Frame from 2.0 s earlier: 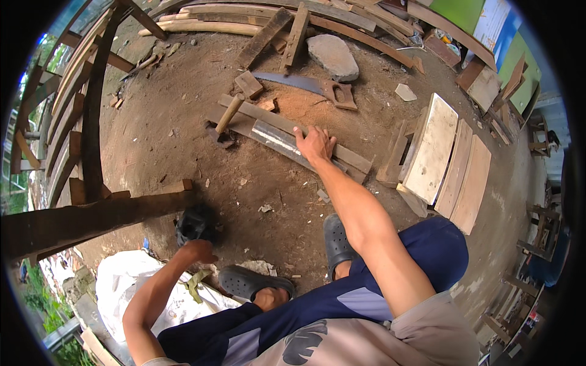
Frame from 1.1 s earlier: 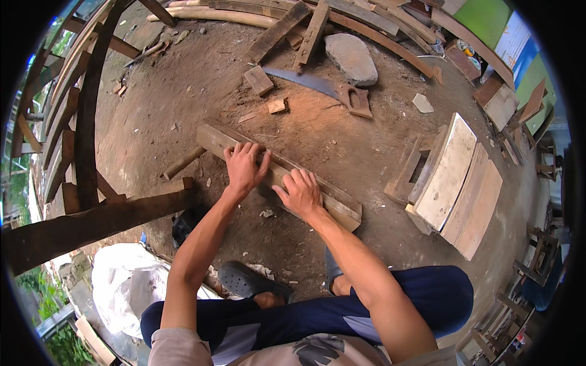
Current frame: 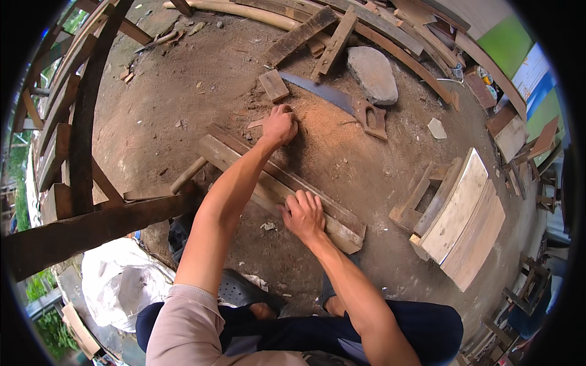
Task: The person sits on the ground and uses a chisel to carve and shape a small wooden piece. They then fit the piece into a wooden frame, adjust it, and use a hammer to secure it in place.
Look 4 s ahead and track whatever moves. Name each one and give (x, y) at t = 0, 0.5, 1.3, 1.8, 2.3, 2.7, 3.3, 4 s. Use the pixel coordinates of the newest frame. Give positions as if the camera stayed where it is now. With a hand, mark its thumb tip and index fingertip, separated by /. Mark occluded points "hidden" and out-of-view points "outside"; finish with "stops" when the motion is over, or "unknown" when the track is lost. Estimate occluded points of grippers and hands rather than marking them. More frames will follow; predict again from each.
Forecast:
long wide wooden plank: (279, 192) (283, 193) (299, 165) stops
long narrow wooden plank: (287, 178) (291, 178) (303, 163) (312, 154) stops
black plastic bag: (180, 236) (180, 236) (180, 236) (180, 236) (182, 237) (186, 238) (196, 231) (196, 231)
short brown wooden beam: (106, 183) (106, 183) (106, 183) (106, 183) (106, 183) (106, 183) (144, 202) (144, 200)
thin metal nail: hidden hidden (277, 111) (236, 127) (210, 178) hidden hidden hidden
left hand: (293, 123)/(293, 113) (296, 111)/(294, 107) (285, 112)/(282, 112) (236, 122)/(239, 134) (211, 225)/(204, 233) (180, 228)/(176, 237) (183, 179)/(182, 166) (177, 175)/(181, 173)
right hand: (281, 208)/(292, 208) (283, 207)/(291, 205) (300, 166)/(315, 165) (244, 127)/(245, 128) (207, 181)/(208, 179) (203, 160)/(213, 171) (228, 137)/(228, 136) (232, 156)/(242, 155)

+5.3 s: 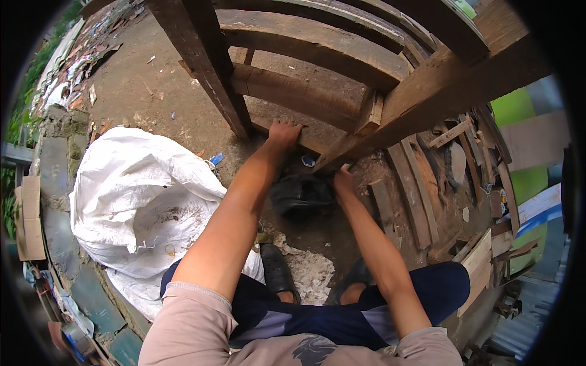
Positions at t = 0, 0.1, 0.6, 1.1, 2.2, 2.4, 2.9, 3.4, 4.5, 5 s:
black plastic bag: (301, 196) (304, 195) (299, 199) (339, 195) (345, 194) stops
left hand: (293, 146)/(298, 128) (296, 147)/(301, 129) (301, 149)/(302, 130) (301, 149)/(303, 129) (299, 150)/(303, 131) (299, 151)/(303, 131) (299, 151)/(303, 130) (298, 151)/(303, 131) (282, 143)/(290, 125) (287, 139)/(294, 127)
right hand: (336, 165)/(329, 168) (338, 172)/(333, 176) (311, 197)/(319, 189) (363, 191)/(368, 184) (316, 163)/(316, 161) (315, 162)/(314, 161) (317, 160)/(314, 159) (320, 162)/(318, 159) (288, 179)/(285, 175) (287, 164)/(288, 165)

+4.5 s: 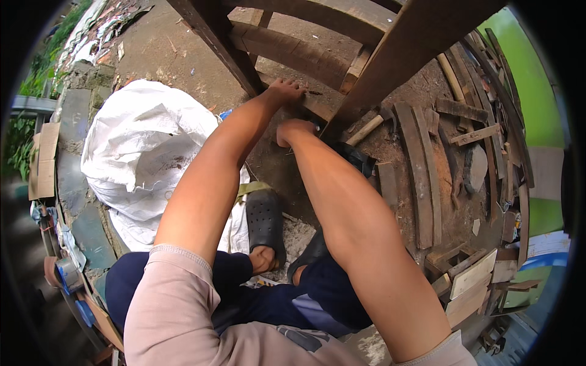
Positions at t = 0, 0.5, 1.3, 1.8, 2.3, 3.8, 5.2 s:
short brown wooden beam: (296, 98) (305, 99) (313, 106) (310, 103) (310, 105) (309, 103) (316, 105)
left hand: (293, 108)/(305, 92) (299, 104)/(309, 94) (303, 114)/(310, 98) stops
right hand: (290, 143)/(290, 139) (294, 128)/(296, 130) (320, 139)/(320, 137) (333, 137)/(331, 135) (334, 138)/(333, 137) (333, 138)/(332, 135) (310, 138)/(312, 136)

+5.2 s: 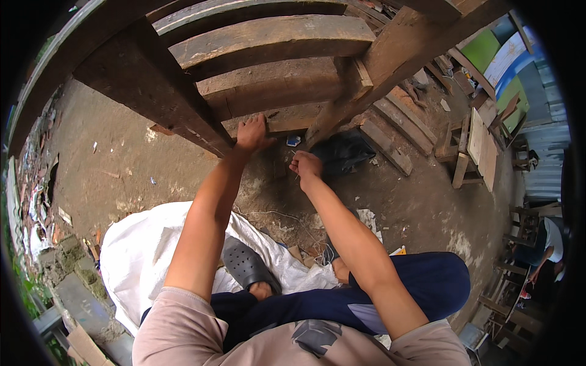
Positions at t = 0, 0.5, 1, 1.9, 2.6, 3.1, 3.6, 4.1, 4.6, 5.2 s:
short brown wooden beam: (273, 125) (264, 130) stops
thin metal nail: (294, 153) (278, 142) (262, 133) hidden hidden hidden hidden hidden hidden hidden
left hand: (273, 141)/(261, 118) (260, 139)/(254, 123) (260, 132)/(264, 132) (245, 156)/(246, 157) (238, 152)/(238, 153) (235, 153)/(238, 152) (233, 153)/(236, 150) (233, 152)/(234, 150) (232, 151)/(233, 149) (236, 153)/(239, 151)
right hand: (295, 153)/(293, 150) (265, 121)/(265, 120) (263, 132)/(261, 132) (261, 140)/(251, 127) stops

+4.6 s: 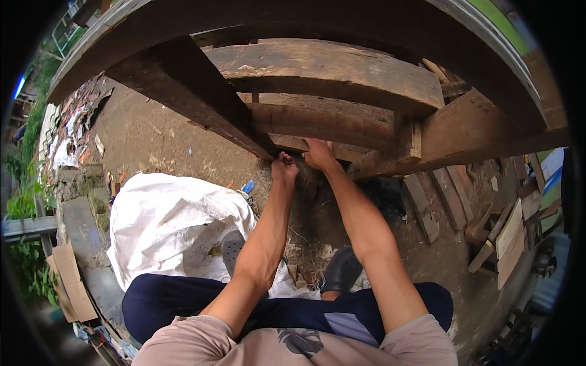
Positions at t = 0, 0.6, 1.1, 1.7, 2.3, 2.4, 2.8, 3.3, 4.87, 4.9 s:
left hand: (278, 152)/(280, 151) (281, 156)/(284, 155) (280, 156)/(284, 154) (279, 151)/(281, 151) (282, 158)/(285, 156) (281, 156)/(285, 155) (291, 156)/(289, 162) (282, 154)/(284, 153) stops

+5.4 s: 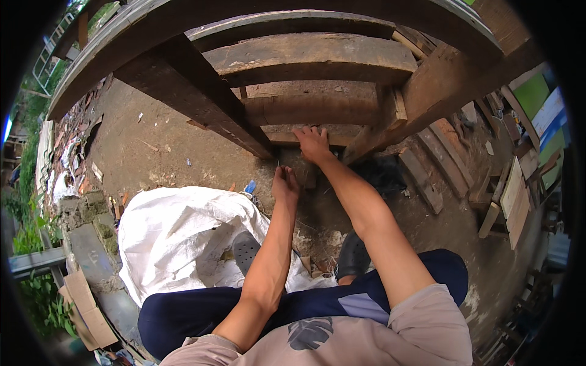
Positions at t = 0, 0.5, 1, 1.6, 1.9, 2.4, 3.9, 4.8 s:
short brown wooden beam: (309, 140) (298, 101) (312, 161) (331, 188) (352, 194) (408, 210) hidden (559, 133)
left hand: (277, 166)/(280, 166) (266, 164)/(270, 162) (277, 165)/(281, 163) (304, 163)/(313, 158) (313, 166)/(326, 162) (303, 216)/(301, 217) unknown
right hand: (302, 147)/(295, 132) (296, 107)/(301, 96) (306, 134)/(310, 131) (321, 176)/(329, 163) (345, 191)/(347, 174) (402, 225)/(385, 208) unknown

